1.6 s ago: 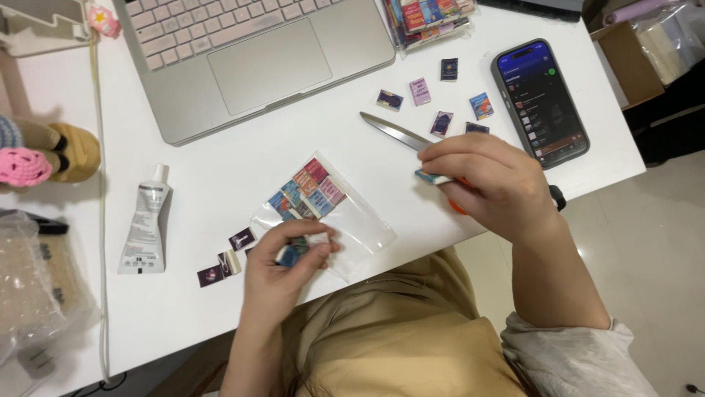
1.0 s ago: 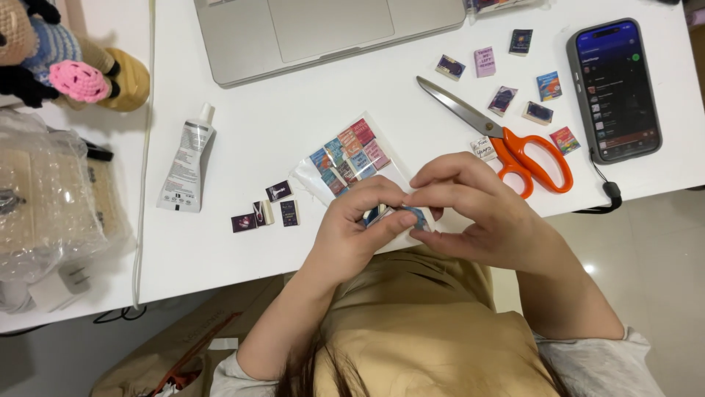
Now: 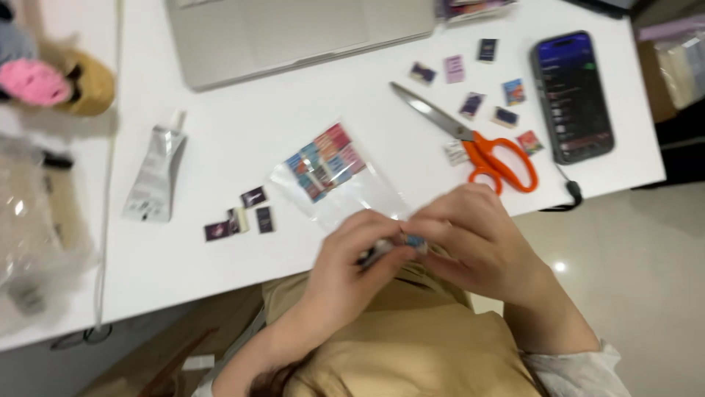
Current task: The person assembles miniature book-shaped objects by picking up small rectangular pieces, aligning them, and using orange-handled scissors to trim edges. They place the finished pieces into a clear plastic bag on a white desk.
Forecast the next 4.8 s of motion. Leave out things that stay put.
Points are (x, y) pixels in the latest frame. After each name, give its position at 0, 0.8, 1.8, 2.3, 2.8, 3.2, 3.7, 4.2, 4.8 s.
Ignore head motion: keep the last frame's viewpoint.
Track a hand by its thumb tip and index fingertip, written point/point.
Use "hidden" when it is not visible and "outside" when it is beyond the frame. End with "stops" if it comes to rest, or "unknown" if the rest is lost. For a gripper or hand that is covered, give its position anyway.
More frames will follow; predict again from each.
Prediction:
teal miniature book: (414, 241) (495, 91) stops
blue and orange miniature book: (513, 92) (518, 90) (430, 192) (420, 216) (404, 231) (399, 237) (394, 247) (398, 248) (393, 255)
left hand: (410, 249)/(412, 232) (342, 211)/(330, 195) (419, 219)/(416, 187) (407, 222)/(413, 215) (400, 224)/(398, 246) (393, 234)/(395, 246) (391, 243)/(394, 259) (396, 244)/(397, 259) (390, 252)/(389, 262)
right hand: (416, 248)/(405, 226) (533, 114)/(519, 81) (432, 200)/(438, 188) (417, 213)/(416, 226) (395, 264)/(396, 215) (385, 258)/(390, 222) (382, 273)/(385, 233) (382, 265)/(386, 236) (378, 266)/(385, 237)

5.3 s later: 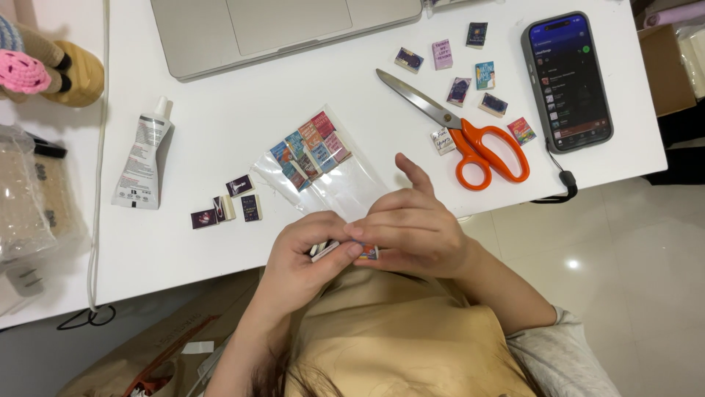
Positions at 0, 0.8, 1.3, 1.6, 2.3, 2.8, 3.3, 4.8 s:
blue and orange miniature book: (367, 250) (374, 243) (367, 225) (369, 230) (358, 237) (360, 232) (312, 208) (324, 213)
purple and cream miniature book: (409, 60) (409, 60) (409, 60) (409, 60) (409, 60) (409, 60) (407, 58) (444, 117)
left hand: (361, 244)/(363, 247) (371, 230)/(377, 235) (370, 221)/(375, 219) (370, 224)/(375, 224) (357, 241)/(353, 245) (357, 235)/(351, 245) (312, 208)/(304, 216) (325, 215)/(313, 219)
right hand: (352, 253)/(353, 234) (365, 234)/(364, 218) (367, 222)/(379, 207) (367, 226)/(380, 212) (359, 251)/(365, 239) (366, 243)/(365, 234) (411, 71)/(418, 48) (437, 131)/(427, 104)

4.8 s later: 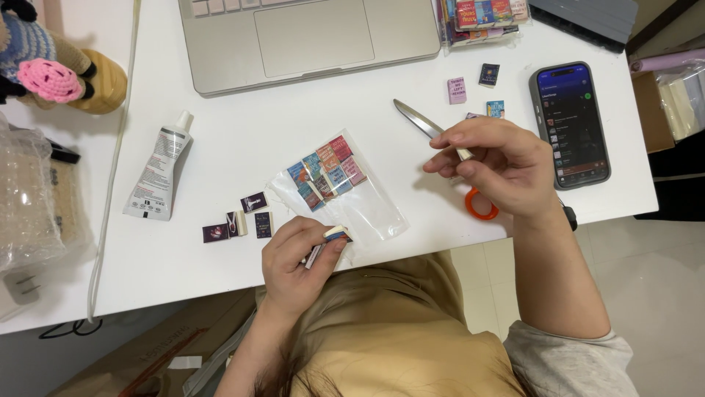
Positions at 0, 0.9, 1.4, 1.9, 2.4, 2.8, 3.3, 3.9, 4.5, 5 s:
orange-handled scissors: (441, 139) (441, 139) (441, 139) (441, 139) (441, 139) (441, 139) (441, 139) (441, 139) (441, 139) (468, 156)
blue and orange miniature book: (337, 235) (307, 238) (307, 225) (307, 236) stops
purple and cream miniature book: (464, 153) (440, 211) (426, 188) (406, 198) (398, 219) (395, 225) (391, 228) (397, 227) (416, 235) (446, 248)
left hand: (342, 239)/(330, 241) (313, 247)/(298, 253) (315, 227)/(297, 214) (327, 232)/(296, 196) (366, 231)/(357, 231) (370, 235)/(362, 234) (367, 235)/(363, 235) (368, 242)/(365, 249) (408, 260)/(397, 226) (441, 261)/(441, 250)
right hand: (457, 167)/(451, 141) (435, 223)/(435, 197) (427, 206)/(421, 169) (411, 214)/(405, 180) (390, 242)/(405, 206) (390, 249)/(410, 209) (387, 250)/(406, 215) (398, 253)/(414, 210) (407, 247)/(429, 223) (497, 198)/(508, 182)

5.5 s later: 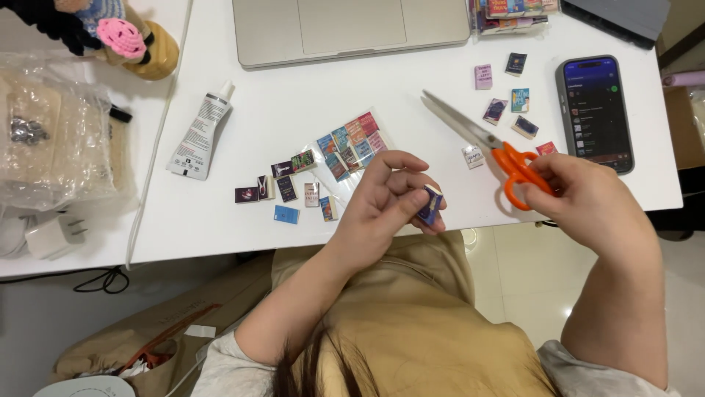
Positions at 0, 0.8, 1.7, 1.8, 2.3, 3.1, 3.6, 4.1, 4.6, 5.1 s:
orange-handled scissors: (499, 149) (500, 209) (499, 212) (499, 212) (502, 205) (519, 206) (476, 227) (477, 226) (477, 227) (545, 183)
purple and cream miniature book: (430, 204) hidden hidden hidden (442, 222) (444, 212) (430, 206) (431, 208) (428, 206) (424, 205)
left hand: (422, 194)/(422, 172) (430, 209)/(432, 180) (431, 210)/(435, 181) (432, 211)/(436, 181) (435, 209)/(442, 186) (434, 215)/(443, 206) (425, 217)/(422, 209) (427, 215)/(421, 211) (434, 218)/(427, 211) (428, 203)/(423, 194)
right hand: (524, 191)/(526, 189) (482, 219)/(530, 202) (483, 221)/(528, 204) (485, 217)/(532, 206) (505, 208)/(534, 212) (487, 249)/(508, 222) (454, 254)/(497, 230) (454, 250)/(495, 231) (456, 247)/(491, 232) (546, 231)/(563, 239)

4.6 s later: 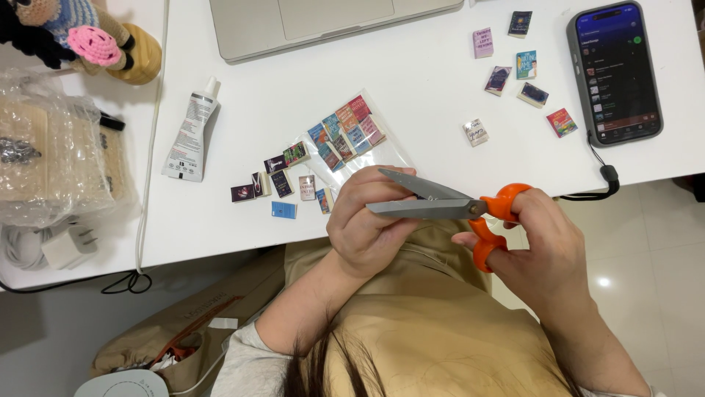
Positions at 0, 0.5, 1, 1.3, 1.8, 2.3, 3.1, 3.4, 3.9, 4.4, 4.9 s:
orange-handled scissors: (477, 210) (554, 156) (551, 155) (545, 146) (537, 136) (532, 138) (511, 135) stops
purple and cream miniature book: (417, 193) (414, 192) (415, 180) (409, 168) (416, 115) (422, 73) stops
green miniature book: (295, 153) (295, 153) (295, 153) (295, 153) (295, 153) (295, 153) (295, 153) (295, 153) (286, 148) (276, 143) (266, 138)
dark miniature book with pink motif: (242, 192) (242, 192) (242, 192) (242, 192) (242, 192) (242, 192) (242, 192) (225, 194) (219, 199) (211, 195) (218, 188)
dark miniature book with necklace picture: (260, 184) (260, 184) (260, 184) (260, 184) (260, 184) (260, 184) (260, 184) (260, 184) (245, 183) (231, 180) (236, 177)
left hand: (424, 206)/(414, 200) (419, 190)/(408, 182) (423, 179)/(421, 178) (419, 171)/(418, 151) (402, 91)/(411, 85) (291, 75)/(295, 68) (262, 204)/(233, 169) (238, 202)/(225, 169) (238, 198)/(222, 166) (221, 208)/(210, 174) (238, 194)/(212, 182)
right hand: (457, 232)/(493, 214) (557, 208)/(577, 216) (568, 203)/(582, 198) (559, 194)/(580, 183) (565, 177)/(575, 154) (531, 181)/(549, 156) (317, 232)/(304, 212) (289, 182)/(272, 166) (275, 160)/(252, 164) (286, 152)/(257, 150) (279, 138)/(260, 141)

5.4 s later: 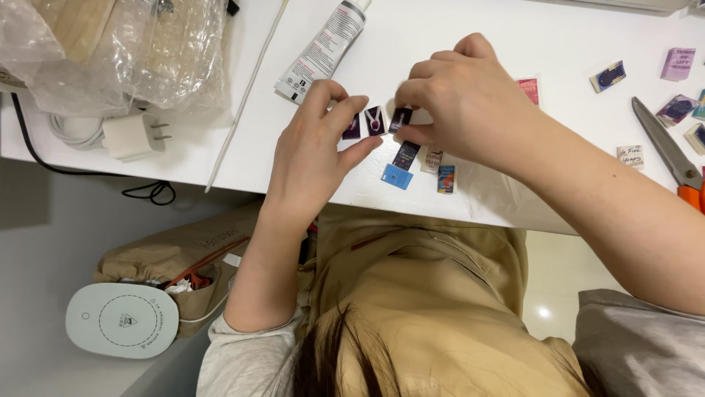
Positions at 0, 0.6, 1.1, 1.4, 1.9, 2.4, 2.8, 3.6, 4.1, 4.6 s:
light blue miniature book: (397, 176) (397, 176) (397, 176) (397, 176) (397, 176) (390, 179) (391, 183) (408, 179) (376, 177) (353, 182)
green miniature book: (415, 87) (416, 83) (416, 83) (416, 83) (417, 83) (427, 86) (462, 121) (449, 182) (406, 167) (368, 166)
cream miniature book with red lettering: (432, 161) (432, 161) (432, 161) (432, 161) (432, 161) (432, 161) (432, 161) (432, 161) (432, 161) (414, 165)
dark miniature book with white figure: (400, 119) (389, 121) (388, 121) (382, 121) stops
dark miniature book with pale lettering: (407, 154) (404, 159) (406, 154) (405, 125) (401, 121) stops
left hand: (376, 141)/(362, 103) (373, 144)/(369, 98) (387, 137)/(395, 100) (381, 139)/(389, 84) (383, 140)/(387, 75) (398, 179)/(394, 151) (396, 186)/(399, 162) (406, 173)/(420, 133) (412, 176)/(409, 138) (376, 173)/(374, 147)
right hand: (400, 140)/(405, 110) (405, 166)/(417, 156) (416, 159)/(413, 145) (418, 139)/(396, 99) (432, 102)/(421, 71) (448, 99)/(413, 43) (466, 141)/(447, 90) (454, 186)/(426, 157) (443, 197)/(436, 138) (437, 184)/(417, 156)

